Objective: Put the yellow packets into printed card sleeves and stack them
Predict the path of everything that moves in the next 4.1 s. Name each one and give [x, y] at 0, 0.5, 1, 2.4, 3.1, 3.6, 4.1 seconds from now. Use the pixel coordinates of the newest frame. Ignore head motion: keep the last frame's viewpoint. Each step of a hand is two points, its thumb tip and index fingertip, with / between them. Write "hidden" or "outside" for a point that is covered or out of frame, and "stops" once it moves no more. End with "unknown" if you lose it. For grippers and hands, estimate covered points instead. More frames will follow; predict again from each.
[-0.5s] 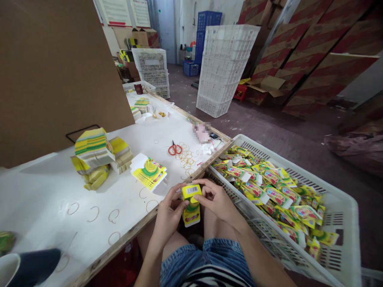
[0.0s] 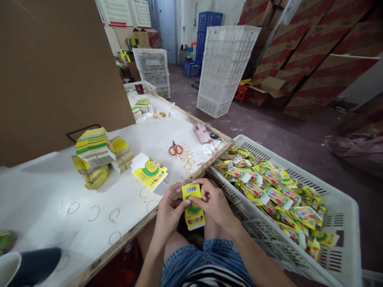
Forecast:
yellow printed card sleeve: [150, 171] [150, 171] [150, 171] [179, 186] [189, 195] [196, 205] [203, 220]
left hand: [192, 200]/[186, 185] [191, 198]/[188, 184] [191, 200]/[188, 185] [161, 189]/[151, 172] [186, 190]/[182, 184] [191, 201]/[187, 180] [196, 213]/[192, 200]
right hand: [192, 197]/[192, 185] [198, 193]/[196, 182] [195, 195]/[194, 184] [183, 185]/[188, 176] [193, 192]/[193, 195] [200, 195]/[194, 184] [203, 194]/[199, 201]

